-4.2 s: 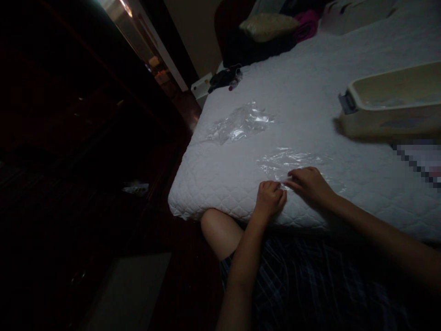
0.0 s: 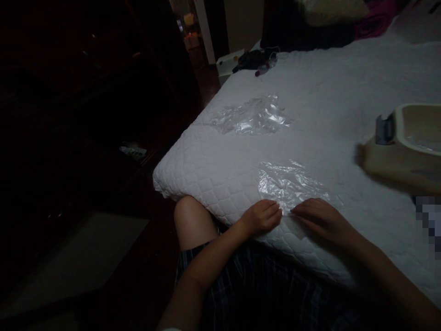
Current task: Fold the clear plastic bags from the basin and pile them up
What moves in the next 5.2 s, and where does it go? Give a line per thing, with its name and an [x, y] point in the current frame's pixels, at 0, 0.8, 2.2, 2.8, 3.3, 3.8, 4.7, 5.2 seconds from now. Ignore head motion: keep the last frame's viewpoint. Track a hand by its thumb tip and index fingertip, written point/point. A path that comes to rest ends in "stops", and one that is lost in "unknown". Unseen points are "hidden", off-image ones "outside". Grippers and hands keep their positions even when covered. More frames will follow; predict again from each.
left hand: [279, 218]/[280, 214] [282, 220]/[278, 217] [280, 221]/[282, 216] [282, 221]/[280, 216] [282, 220]/[280, 215] [286, 224]/[286, 215] [293, 228]/[297, 215] [292, 229]/[297, 217]
right hand: [298, 217]/[291, 214] [295, 210]/[293, 209] [286, 199]/[290, 202] [287, 200]/[282, 197] [287, 199]/[277, 194] [327, 198]/[327, 193] [321, 213]/[310, 205] [313, 208]/[309, 204]

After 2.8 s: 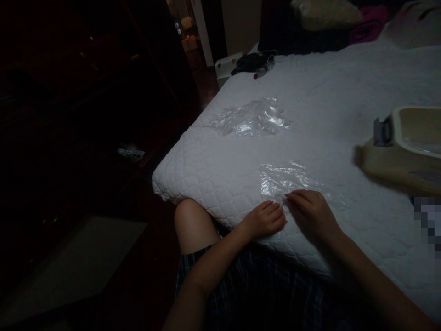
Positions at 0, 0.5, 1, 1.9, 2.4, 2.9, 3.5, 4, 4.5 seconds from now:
left hand: [284, 223]/[282, 217] [284, 222]/[282, 217] [288, 225]/[289, 217] [295, 230]/[299, 217] [295, 230]/[299, 219] [295, 230]/[299, 219] [295, 230]/[300, 220] [293, 230]/[299, 219] [293, 226]/[292, 207]
right hand: [289, 202]/[283, 198] [289, 201]/[279, 196] [329, 199]/[328, 194] [323, 214]/[312, 207] [315, 209]/[311, 206] [307, 202]/[306, 202] [305, 211]/[296, 205] stops

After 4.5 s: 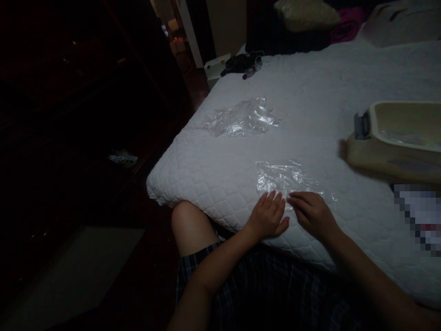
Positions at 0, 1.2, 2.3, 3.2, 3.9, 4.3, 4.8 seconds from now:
clear plastic bag: [283, 181] [291, 187] [289, 189] stops
left hand: [287, 220]/[285, 202] [281, 210]/[284, 203] [304, 228]/[305, 213] [304, 230]/[306, 216] stops
right hand: [295, 205]/[287, 200] [332, 214]/[326, 204] [331, 206]/[320, 199] [328, 208]/[316, 202] [314, 199]/[312, 195] [318, 198]/[314, 197] [311, 196]/[306, 190]

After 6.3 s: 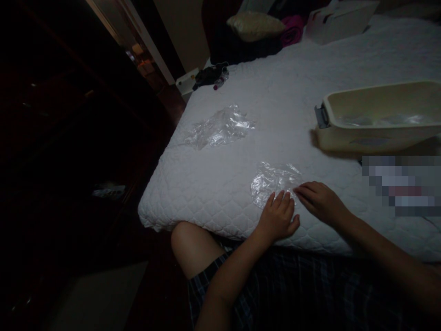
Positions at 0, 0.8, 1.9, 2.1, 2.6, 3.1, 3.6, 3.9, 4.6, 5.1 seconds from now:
clear plastic bag: [276, 184] [272, 185] [270, 185] [270, 184] [270, 186] [270, 187] stops
left hand: [298, 218]/[294, 201] [292, 217]/[298, 205] [243, 182]/[244, 181] unknown
right hand: [299, 196]/[293, 193] [301, 191]/[294, 186] [294, 172]/[293, 168] [289, 168]/[289, 167] [283, 168]/[285, 167] [284, 169]/[285, 168] [286, 169]/[288, 168] [290, 169]/[288, 169] [260, 200]/[253, 180] [265, 200]/[259, 179]

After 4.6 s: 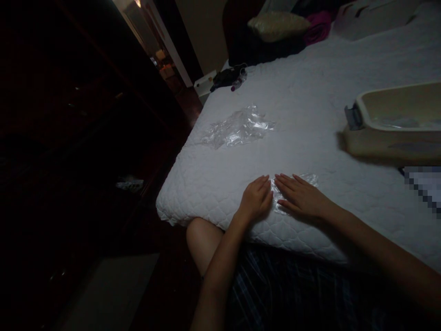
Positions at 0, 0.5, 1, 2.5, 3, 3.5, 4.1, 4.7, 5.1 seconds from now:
clear plastic bag: [287, 193] [288, 193] [293, 195] [292, 195] [291, 195] [290, 195] [292, 198] [293, 201] [296, 204]
left hand: [271, 192]/[273, 183] [277, 200]/[276, 189] [277, 200]/[275, 190] [268, 195]/[266, 190] [268, 192]/[266, 189] [266, 193]/[266, 191] [269, 196]/[267, 191] [266, 195]/[267, 191] [266, 198]/[271, 196]
right hand: [277, 203]/[271, 182] [283, 203]/[277, 182] [308, 195]/[302, 177] [310, 189]/[315, 186] [308, 186]/[311, 187] [306, 191]/[311, 190] [308, 191]/[313, 192] [311, 195]/[313, 192] [331, 195]/[322, 187]

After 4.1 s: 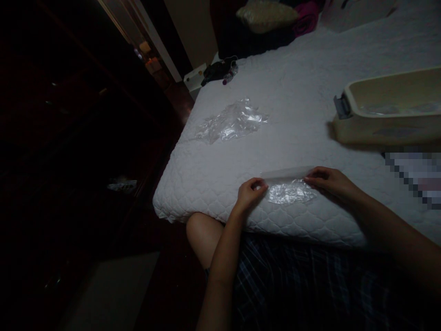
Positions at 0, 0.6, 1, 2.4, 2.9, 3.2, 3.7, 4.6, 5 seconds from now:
clear plastic bag: [288, 187] [288, 189] [292, 192] [285, 194] [288, 194] [286, 194] [287, 192] [279, 179] [284, 183]
left hand: [266, 186]/[264, 182] [263, 186]/[264, 182] [263, 189]/[268, 186] [273, 211]/[272, 195] [273, 212]/[273, 195] [274, 211]/[275, 196] [272, 212]/[273, 196] [276, 206]/[267, 188] [287, 214]/[281, 196]
right hand: [302, 179]/[307, 179] [305, 182]/[307, 180] [323, 181]/[315, 174] [283, 205]/[278, 186] [271, 214]/[266, 191] [282, 212]/[275, 191] [304, 203]/[298, 182] [314, 197]/[309, 183] [293, 197]/[282, 190]

